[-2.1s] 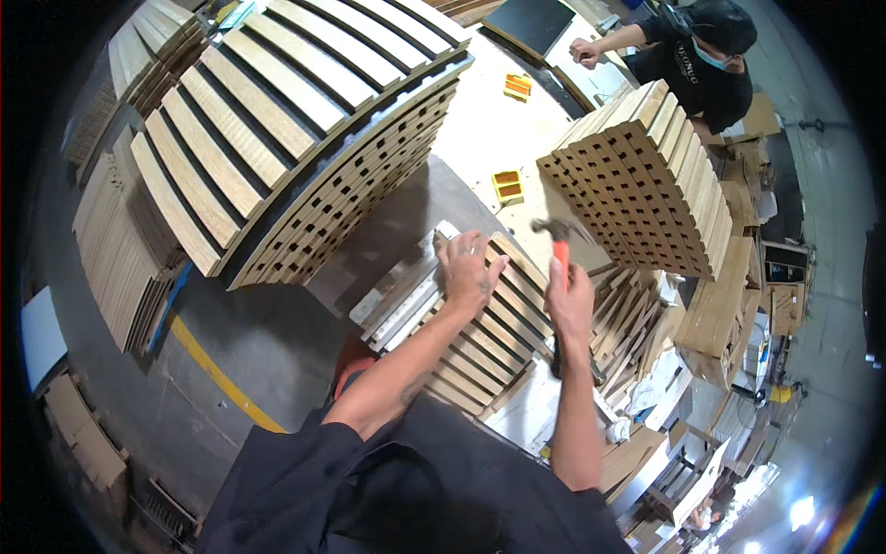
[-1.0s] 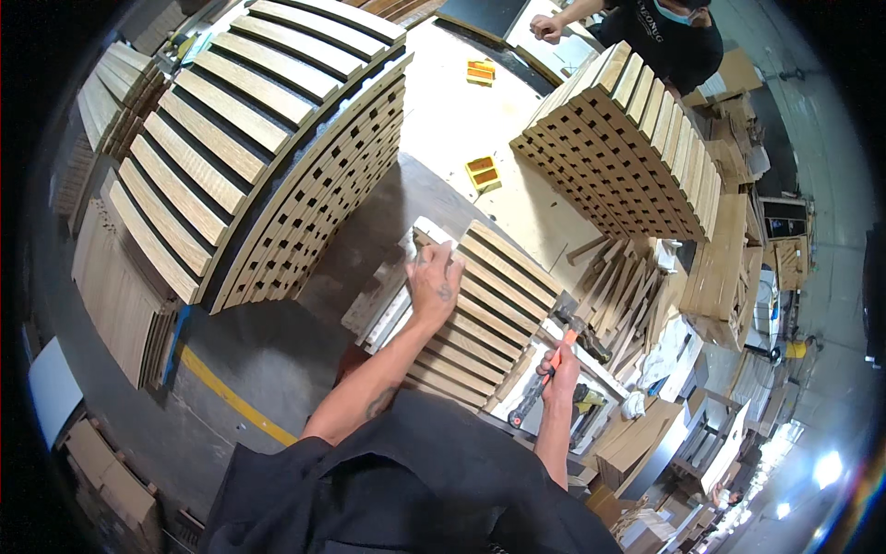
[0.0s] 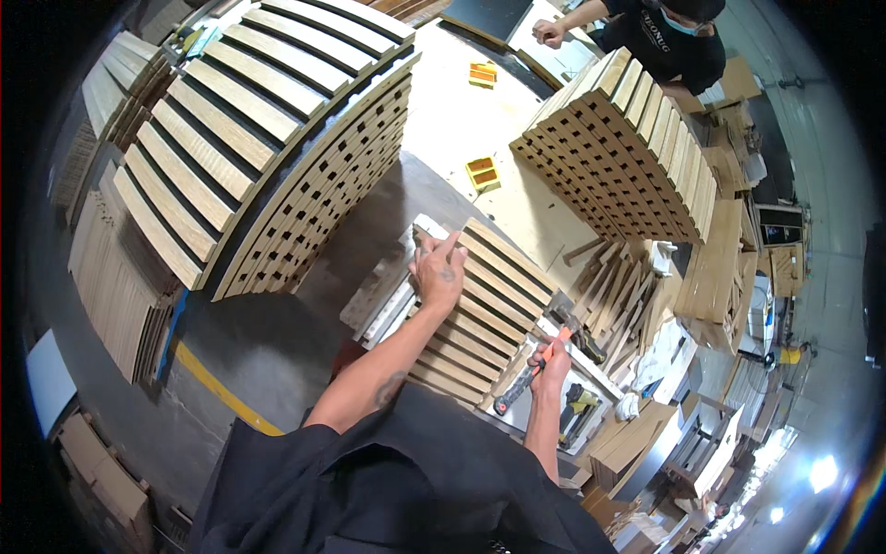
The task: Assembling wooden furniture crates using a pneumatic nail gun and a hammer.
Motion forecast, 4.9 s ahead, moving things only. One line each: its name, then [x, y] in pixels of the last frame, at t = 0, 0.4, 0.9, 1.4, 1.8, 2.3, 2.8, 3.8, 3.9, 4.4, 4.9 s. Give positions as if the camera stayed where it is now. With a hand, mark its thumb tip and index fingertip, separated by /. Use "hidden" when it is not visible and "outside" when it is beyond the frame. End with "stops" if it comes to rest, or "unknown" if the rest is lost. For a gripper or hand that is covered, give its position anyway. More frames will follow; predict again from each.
claw hammer with orange and black handle: [543, 357] [544, 375] [530, 373] [536, 371] [540, 375] [521, 376] [526, 377] [465, 303] [474, 312] [511, 392] [514, 397]
left hand: [462, 254]/[456, 237] [446, 269]/[439, 250] [446, 266]/[441, 247] [450, 266]/[444, 246] [445, 278]/[435, 252] [433, 286]/[429, 261] [437, 287]/[434, 262] [439, 286]/[423, 259] [441, 287]/[424, 260] [432, 295]/[422, 274] [431, 294]/[422, 275]
right hand: [557, 337]/[546, 337] [563, 353]/[551, 352] [543, 348]/[534, 348] [551, 346]/[540, 347] [553, 355]/[545, 354] [530, 356]/[523, 357] [539, 358]/[531, 361] [460, 302]/[468, 305] [463, 306]/[472, 308] [520, 374]/[510, 379] [533, 375]/[521, 377]

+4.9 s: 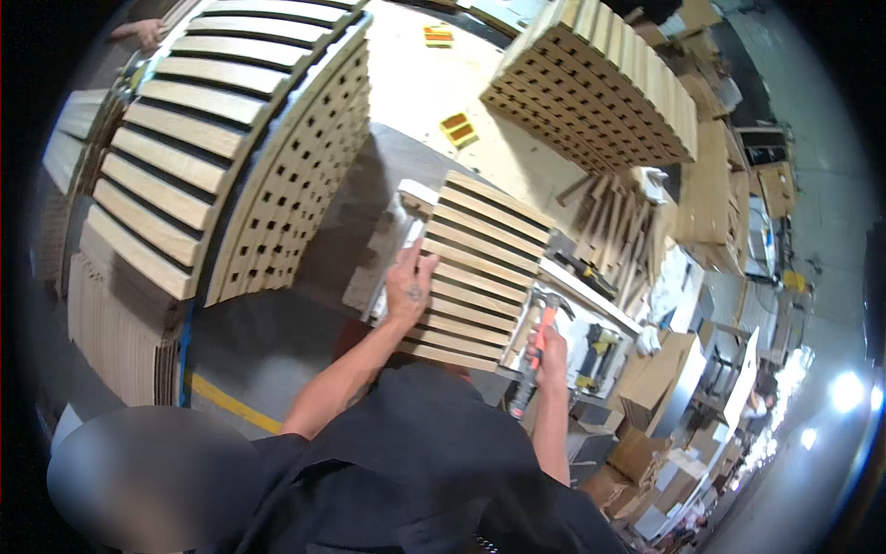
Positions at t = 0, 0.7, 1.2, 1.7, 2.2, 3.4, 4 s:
left hand: [435, 258]/[422, 240] [440, 257]/[429, 239] [437, 258]/[430, 239] [430, 278]/[412, 255] [438, 265]/[426, 243] [429, 271]/[423, 255] [428, 273]/[420, 252]

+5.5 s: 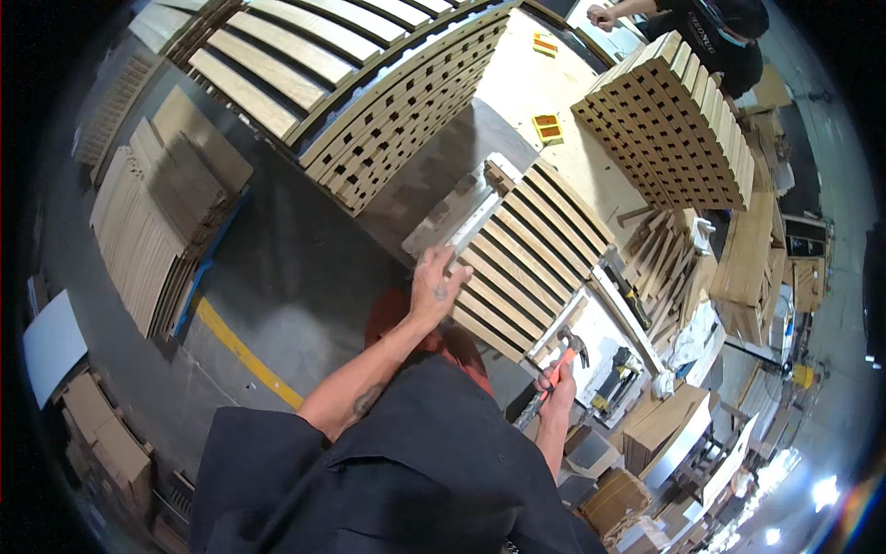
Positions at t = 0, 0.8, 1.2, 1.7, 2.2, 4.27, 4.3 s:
claw hammer with orange and black handle: [554, 379] [540, 377] [540, 378] [536, 373] [491, 286] [531, 385] [528, 385]
left hand: [468, 268]/[454, 245] [468, 264]/[459, 246] [467, 264]/[460, 246] [465, 261]/[458, 244] [442, 290]/[440, 271] [464, 270]/[454, 259] [463, 270]/[454, 259]
right hand: [567, 360]/[554, 362] [549, 359]/[541, 362] [552, 356]/[542, 361] [551, 349]/[539, 356] [487, 285]/[495, 287] [545, 364]/[534, 371] [544, 363]/[534, 371]

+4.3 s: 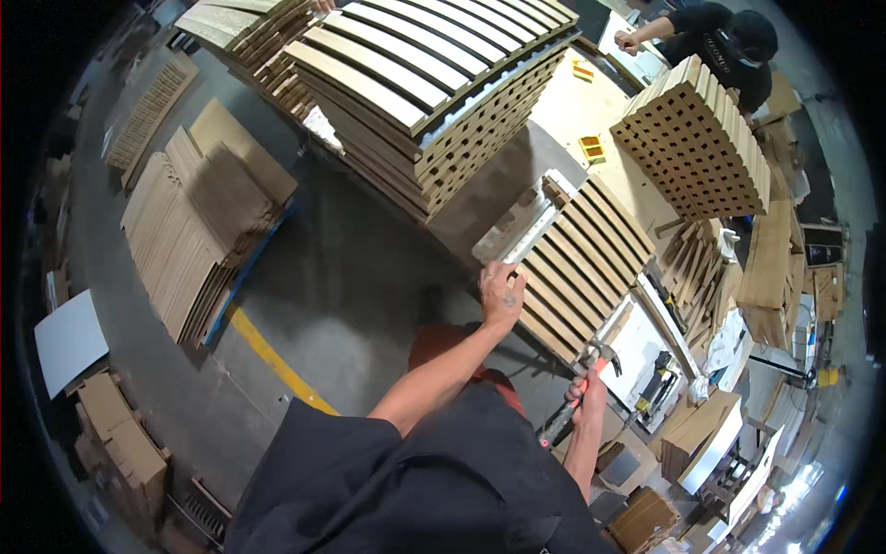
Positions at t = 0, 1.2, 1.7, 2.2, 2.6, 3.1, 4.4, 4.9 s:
claw hammer with orange and black handle: [581, 389] [576, 404] [577, 400] [580, 403] [569, 416] [564, 407] [608, 421] [623, 410]
left hand: [525, 279]/[517, 269] [506, 294]/[501, 275] [509, 294]/[505, 275] [510, 297]/[504, 277] [502, 312]/[494, 289] [492, 298]/[489, 284] [491, 287]/[480, 295] [523, 299]/[510, 321]
right hand: [596, 368]/[587, 375] [585, 383]/[576, 390] [584, 379]/[577, 391] [591, 383]/[583, 392] [583, 399]/[572, 407] [574, 388]/[565, 397] [598, 402]/[587, 407] [604, 391]/[597, 396]

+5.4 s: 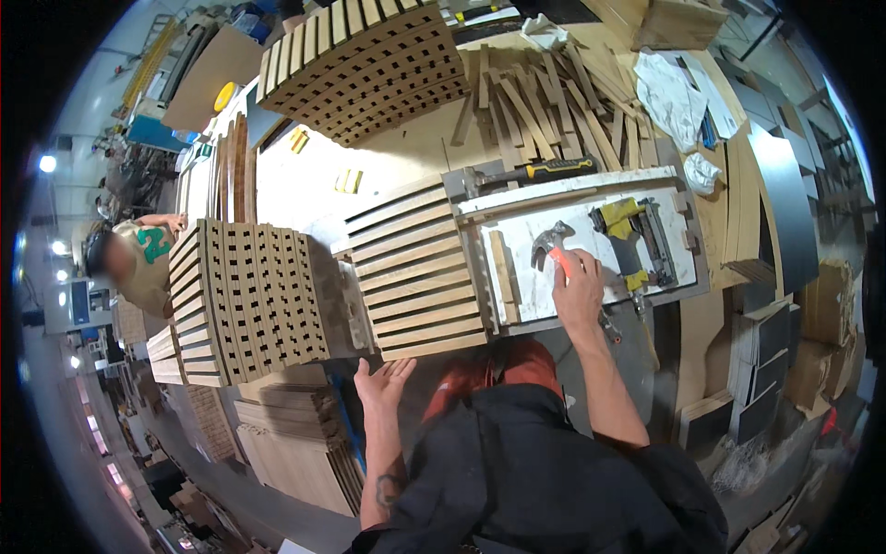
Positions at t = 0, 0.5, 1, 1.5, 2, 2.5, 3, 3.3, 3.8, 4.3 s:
claw hammer with orange and black handle: [574, 281] hidden hidden hidden [522, 299] [522, 299] [522, 299] [522, 299] [522, 299] [553, 278]
slatted wooden panel: [415, 270] [417, 272] [347, 276] [366, 293] [410, 280] [412, 278] [414, 279] [411, 281] [415, 284] [353, 271]
left hand: [360, 358]/[394, 361] [401, 345]/[426, 341] [310, 356]/[316, 349] [298, 344]/[292, 330] [367, 331]/[365, 330] [408, 357]/[404, 366] [406, 361]/[402, 373] [406, 364]/[402, 377] [414, 373]/[413, 367] [317, 362]/[312, 356]
right hand: [559, 268]/[564, 255] [406, 202]/[409, 186] [424, 206]/[410, 171] [443, 220]/[456, 189] [442, 215]/[449, 206] [495, 233]/[493, 228] [501, 243]/[511, 237] [501, 241]/[511, 236] [502, 246]/[513, 241] [554, 256]/[562, 234]

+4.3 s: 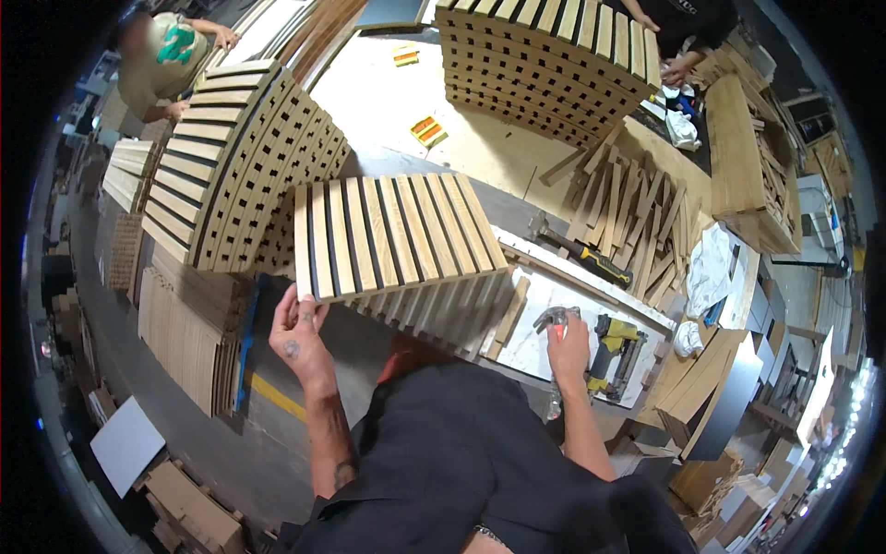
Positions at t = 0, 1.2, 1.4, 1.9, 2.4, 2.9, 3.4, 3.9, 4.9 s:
claw hammer with orange and black handle: [558, 357] [550, 348] [539, 341] [210, 404] [157, 400] [157, 410] [187, 382] [444, 324] [450, 246]
slatted wooden panel: [396, 235] [355, 233] [336, 241] [333, 253] [317, 258] [316, 254] [323, 255] [350, 208] [399, 220]
left hand: [305, 300]/[298, 287] [304, 328]/[280, 307] [304, 336]/[279, 315] [327, 342]/[299, 335] [318, 350]/[296, 348] [319, 353]/[298, 348] [329, 343]/[299, 318] [351, 269]/[334, 187] [398, 209]/[384, 159]
right hand: [552, 328]/[568, 314] [557, 328]/[563, 320] [558, 299]/[558, 296] [377, 343]/[353, 320] [331, 343]/[284, 312] [330, 355]/[274, 321] [366, 305]/[358, 285] [501, 262]/[512, 262] [515, 187]/[479, 212]

